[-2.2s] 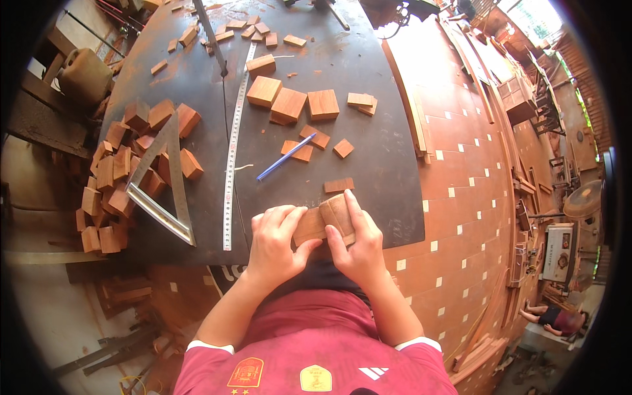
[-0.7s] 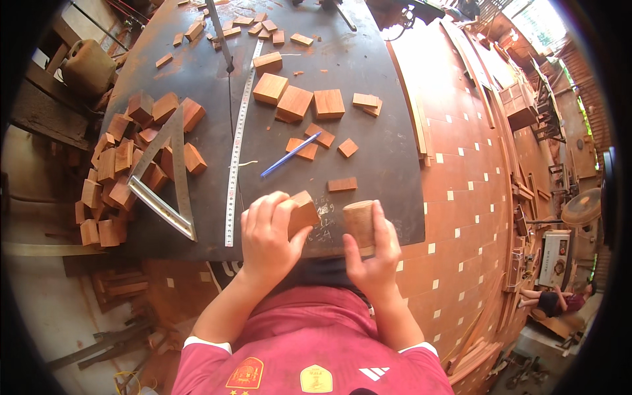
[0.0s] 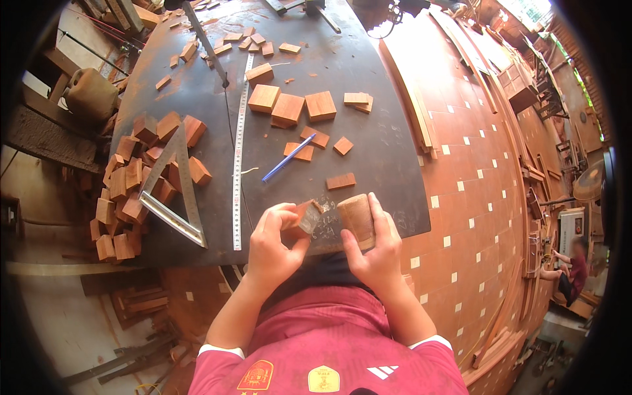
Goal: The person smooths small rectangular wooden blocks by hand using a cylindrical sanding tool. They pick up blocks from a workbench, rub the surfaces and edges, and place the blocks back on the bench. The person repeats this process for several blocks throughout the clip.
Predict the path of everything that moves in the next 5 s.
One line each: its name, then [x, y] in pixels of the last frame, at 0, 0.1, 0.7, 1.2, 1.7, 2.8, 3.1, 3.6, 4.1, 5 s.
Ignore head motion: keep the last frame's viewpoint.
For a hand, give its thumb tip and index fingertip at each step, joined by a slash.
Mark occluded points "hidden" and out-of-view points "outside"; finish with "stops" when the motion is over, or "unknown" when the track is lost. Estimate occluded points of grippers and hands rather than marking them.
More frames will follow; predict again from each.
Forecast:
cylindrical sanding tool: [357, 221] [346, 229] [331, 237] [311, 239] [304, 222] [310, 213] [308, 218] [309, 208] [310, 216] [313, 205]
small rectangular wooden block: [304, 218] [303, 225] [296, 221] [292, 219] [291, 219] [299, 217] [300, 218] [300, 215] [302, 215] [305, 214]
left hand: [309, 233]/[293, 218] [314, 244]/[292, 226] [304, 231]/[289, 203] [300, 234]/[284, 204] [297, 235]/[288, 200] [307, 233]/[295, 199] stops
right hand: [342, 235]/[371, 193] [334, 243]/[359, 200] [323, 251]/[338, 206] [315, 253]/[305, 210] [322, 237]/[293, 205] [332, 229]/[297, 199] [332, 230]/[296, 202] [329, 224]/[295, 197] [329, 236]/[296, 207] [332, 225]/[297, 199]

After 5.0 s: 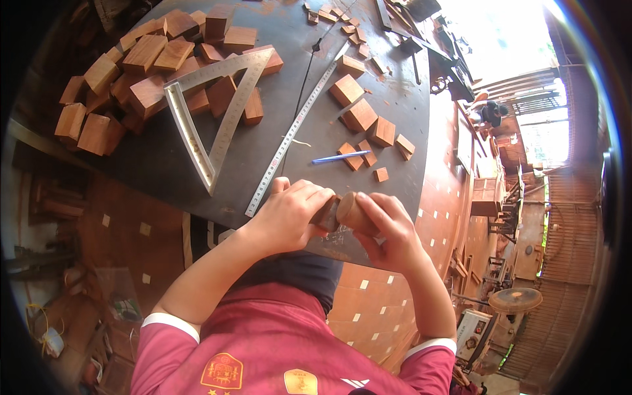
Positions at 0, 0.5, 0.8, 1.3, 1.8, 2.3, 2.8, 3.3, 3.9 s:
cylindrical sanding tool: [355, 213] [342, 228] [343, 224] [342, 237] [342, 227] [344, 214] [352, 211] [341, 225] [362, 232]
right hand: [355, 236]/[354, 203] [352, 242]/[346, 207] [353, 240]/[348, 206] [351, 247]/[344, 213] [351, 241]/[344, 207] [352, 237]/[345, 201] [352, 234]/[350, 198] [349, 241]/[346, 206] [355, 250]/[369, 213]

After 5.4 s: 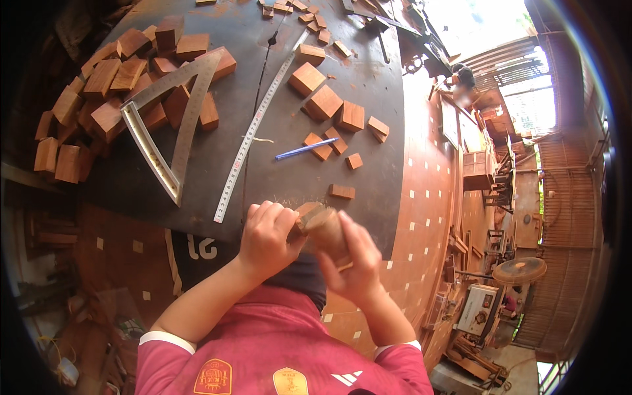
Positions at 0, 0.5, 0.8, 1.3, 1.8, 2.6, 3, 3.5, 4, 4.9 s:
cylindrical sanding tool: [328, 234] [332, 235] [340, 220] [337, 214] [329, 222] [330, 231] [329, 236] [331, 240] [335, 239] [348, 225]
right hand: [322, 247]/[344, 209] [324, 249]/[344, 210] [327, 242]/[347, 203] [326, 235]/[346, 193] [319, 243]/[340, 201] [323, 244]/[345, 206] [327, 245]/[347, 206] [327, 248]/[348, 211] [331, 247]/[353, 211] [331, 242]/[358, 208]

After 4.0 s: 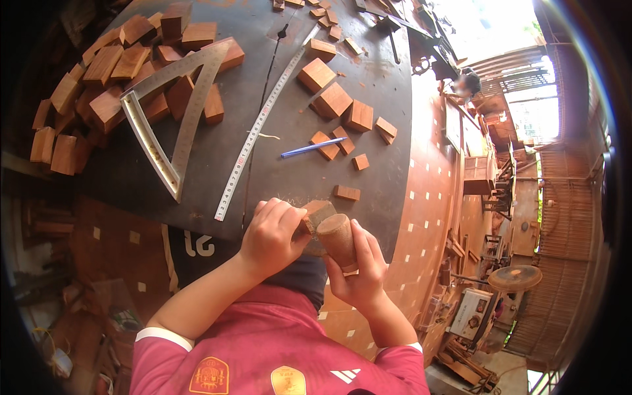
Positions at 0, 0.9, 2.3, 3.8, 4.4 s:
cylindrical sanding tool: [338, 241] [352, 228] [318, 221] [321, 229] [325, 239]
small rectangular wooden block: [316, 215] [314, 217] [288, 227] [280, 218] [301, 212]
left hand: [305, 229]/[302, 214] [305, 230]/[303, 214] [296, 226]/[300, 210] [288, 222]/[291, 206] [291, 222]/[295, 210]
right hand: [334, 249]/[358, 213] [334, 244]/[363, 210] [305, 240]/[339, 202] [306, 248]/[343, 208] [308, 259]/[344, 218]

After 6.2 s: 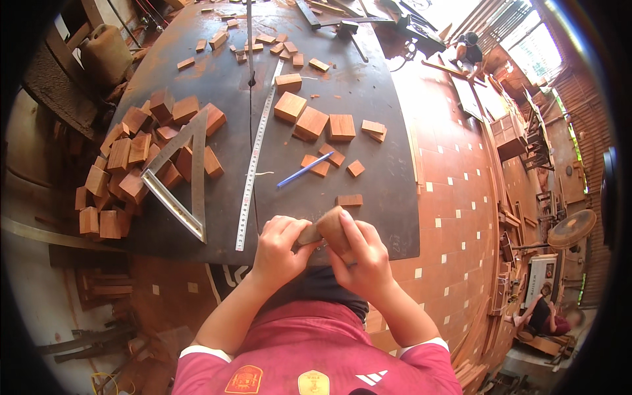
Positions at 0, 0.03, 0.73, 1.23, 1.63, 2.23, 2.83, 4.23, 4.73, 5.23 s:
cylindrical sanding tool: [335, 231] [334, 229] [340, 240] [333, 228] [339, 228] [332, 245] [336, 242] [342, 250] [329, 245] [311, 261]
small rectangular wooden block: [308, 235] [308, 235] [314, 233] [311, 236] [317, 235] [316, 235] [316, 236] [321, 237] [311, 244] [319, 237]
right hand: [334, 253]/[344, 216] [331, 249]/[341, 212] [334, 254]/[345, 220] [327, 247]/[340, 212] [334, 245]/[346, 208] [332, 261]/[337, 228] [331, 264]/[334, 231] [335, 265]/[346, 233] [325, 259]/[333, 224] [317, 272]/[321, 239]

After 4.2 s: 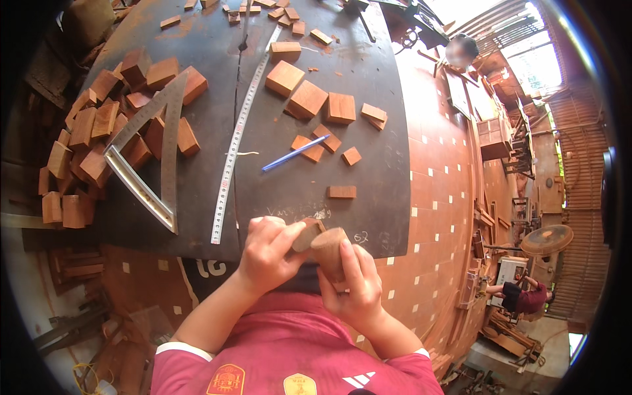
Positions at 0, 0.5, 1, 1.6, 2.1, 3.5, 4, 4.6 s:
cylindrical sanding tool: [332, 254] [318, 247] [297, 265] [313, 252] [310, 268] [364, 250] [330, 224] [338, 219]
small rectangular wooden block: [307, 235] [295, 242] [304, 235] [298, 231] [305, 234] [302, 217] stops
left hand: [305, 245]/[305, 226] [299, 242]/[300, 227] [303, 240]/[297, 229] [301, 241]/[298, 227] [305, 244]/[300, 227] [299, 237]/[288, 202] [299, 239]/[298, 204] [297, 237]/[297, 210]
right hand: [322, 266]/[340, 237] [310, 261]/[325, 226] [302, 274]/[312, 244] [313, 269]/[327, 234] [312, 276]/[325, 243] [347, 262]/[378, 233] [317, 249]/[340, 211] [326, 243]/[347, 208]

